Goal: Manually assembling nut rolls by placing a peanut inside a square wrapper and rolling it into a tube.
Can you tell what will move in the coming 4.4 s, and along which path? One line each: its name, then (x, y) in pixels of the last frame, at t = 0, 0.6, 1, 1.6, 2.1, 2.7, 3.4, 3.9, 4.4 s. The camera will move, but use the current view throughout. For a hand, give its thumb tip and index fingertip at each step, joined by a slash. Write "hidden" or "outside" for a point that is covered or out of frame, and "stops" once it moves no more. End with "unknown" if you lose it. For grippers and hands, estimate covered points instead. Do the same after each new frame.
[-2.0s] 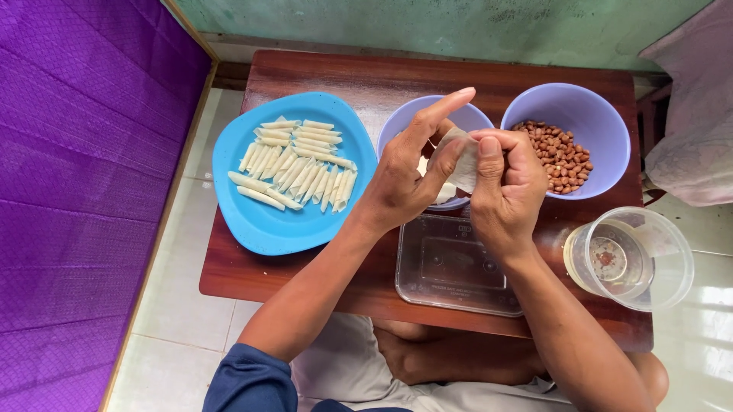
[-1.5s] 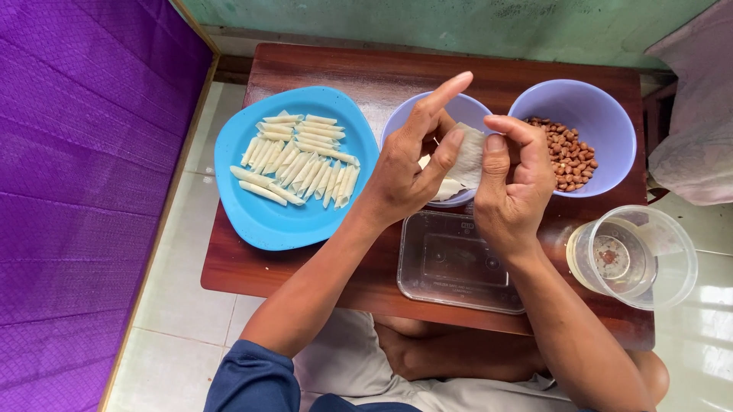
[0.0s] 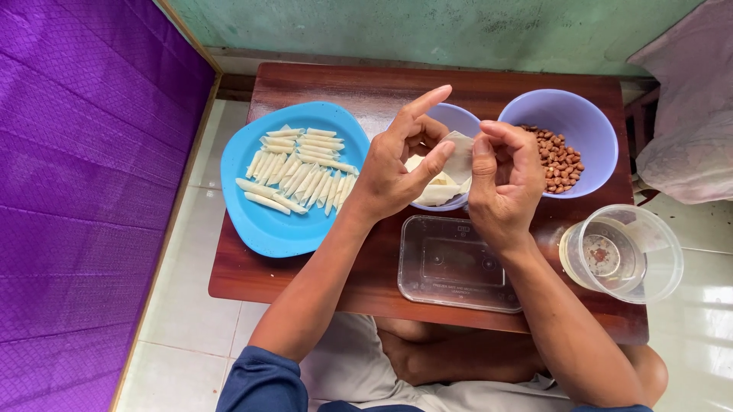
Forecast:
square white wrapper: (458, 158) (456, 159) (464, 155) (479, 278) (475, 279) (475, 279) (473, 269) (489, 274) (489, 274)
left hand: (448, 147)/(443, 87) (454, 154)/(446, 90) (455, 158)/(456, 103) (454, 259)/(459, 223) (457, 279)/(461, 264) (450, 276)/(457, 265) (451, 275)/(459, 259) (496, 221)/(516, 208) (502, 212)/(513, 193)
right hand: (479, 142)/(482, 124) (477, 141)/(483, 124) (485, 135)/(494, 118) (504, 254)/(511, 242) (478, 286)/(479, 281) (488, 286)/(485, 278) (470, 281)/(473, 279) (560, 184)/(557, 179) (543, 173)/(535, 158)

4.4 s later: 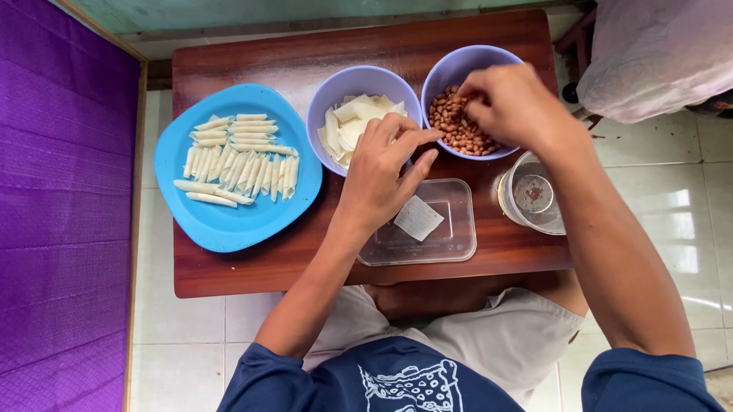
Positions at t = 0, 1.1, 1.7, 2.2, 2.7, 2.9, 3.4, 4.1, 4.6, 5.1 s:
left hand: (431, 155)/(437, 135) (446, 150)/(450, 132) (436, 211)/(444, 195) (421, 234)/(420, 229) (424, 231)/(420, 229) (422, 229)/(419, 228) stops
right hand: (476, 108)/(466, 93) (476, 131)/(471, 112) (471, 199)/(465, 189) (432, 225)/(431, 223) (430, 225)/(431, 222) (428, 232)/(428, 223) (430, 226)/(427, 224) stops

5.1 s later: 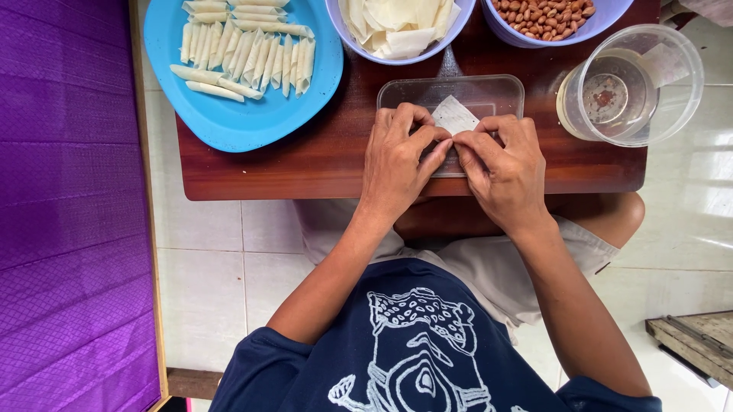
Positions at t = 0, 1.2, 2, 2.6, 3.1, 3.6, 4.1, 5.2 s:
left hand: (449, 138)/(444, 142) (448, 139)/(444, 127) (450, 148)/(447, 145) (450, 146)/(445, 145) (449, 147)/(445, 147) (449, 147)/(445, 147) (438, 137)/(441, 125) (441, 140)/(442, 135)
right hand: (457, 139)/(455, 138) (459, 139)/(458, 135) (462, 138)/(460, 137) (457, 144)/(454, 143) (456, 143)/(458, 143) (460, 150)/(457, 149) (457, 143)/(458, 141) (459, 140)/(466, 123)

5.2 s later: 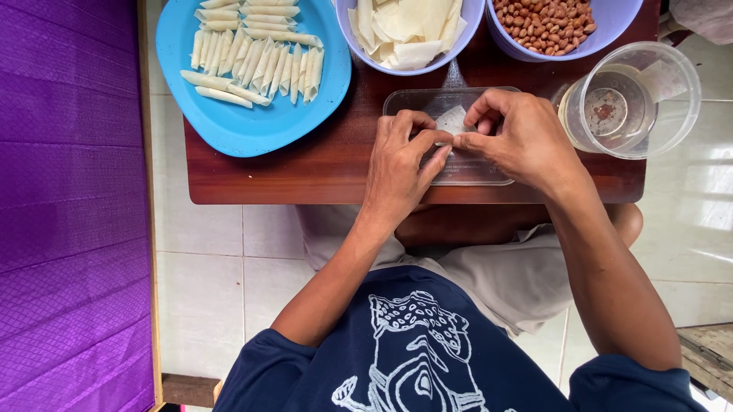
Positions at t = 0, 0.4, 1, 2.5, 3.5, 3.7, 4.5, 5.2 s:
square white wrapper: (451, 122) (457, 124) (461, 125) (456, 124) (455, 122) (442, 128) (471, 134) (463, 128)
left hand: (448, 147)/(449, 141) (452, 144)/(448, 145) (454, 143)/(448, 143) (451, 137)/(446, 126) (439, 127)/(439, 114) (424, 117)/(431, 103) (471, 147)/(459, 128) (469, 148)/(460, 137)
right hand: (464, 147)/(471, 131) (463, 151)/(462, 148) (463, 139)/(466, 141) (462, 130)/(465, 133) (454, 123)/(452, 120) (456, 122)/(459, 122) (474, 139)/(461, 145) (471, 148)/(463, 136)

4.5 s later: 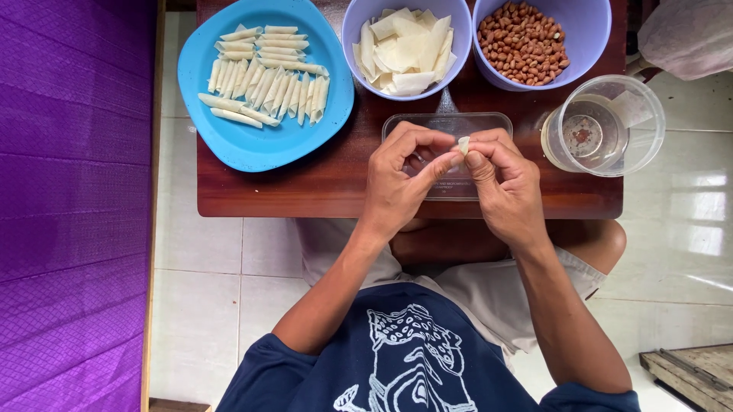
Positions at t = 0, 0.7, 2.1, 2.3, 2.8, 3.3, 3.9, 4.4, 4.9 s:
square white wrapper: (463, 147) (455, 142) (466, 164) (488, 151) (494, 141) (448, 154) (451, 146) (466, 137) (428, 136)
left hand: (463, 158)/(452, 141) (461, 158)/(453, 149) (469, 161)/(471, 149) (472, 155)/(476, 149) (485, 165)/(487, 155) (453, 168)/(453, 149) (428, 149)/(433, 137) (452, 163)/(453, 147) (415, 169)/(416, 153)
right hand: (466, 151)/(454, 157) (463, 159)/(455, 148) (462, 173)/(460, 170) (491, 153)/(479, 152) (492, 151)/(479, 149) (447, 164)/(440, 170) (447, 148)/(439, 149) (466, 143)/(456, 150) (427, 142)/(419, 147)

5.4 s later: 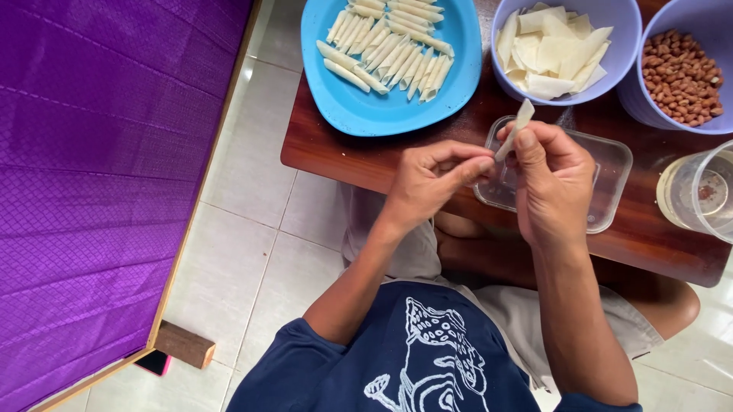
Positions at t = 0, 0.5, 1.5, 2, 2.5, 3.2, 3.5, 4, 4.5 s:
square white wrapper: (514, 130) (359, 83) (356, 88) (362, 93) (361, 106) stops
left hand: (488, 163)/(489, 150) (340, 87)/(338, 76) (335, 89)/(341, 68) (338, 88)/(342, 68) (489, 148)/(505, 133) (549, 246)/(581, 169) (506, 235)/(546, 187) (502, 238)/(542, 207) (498, 243)/(538, 212)
right hand: (520, 132)/(509, 131) (377, 99)/(371, 96) (358, 94)/(364, 86) (384, 101)/(382, 95) (533, 168)/(531, 153) (556, 276)/(552, 212) (516, 249)/(541, 205) (509, 244)/(535, 216) (503, 246)/(538, 221)

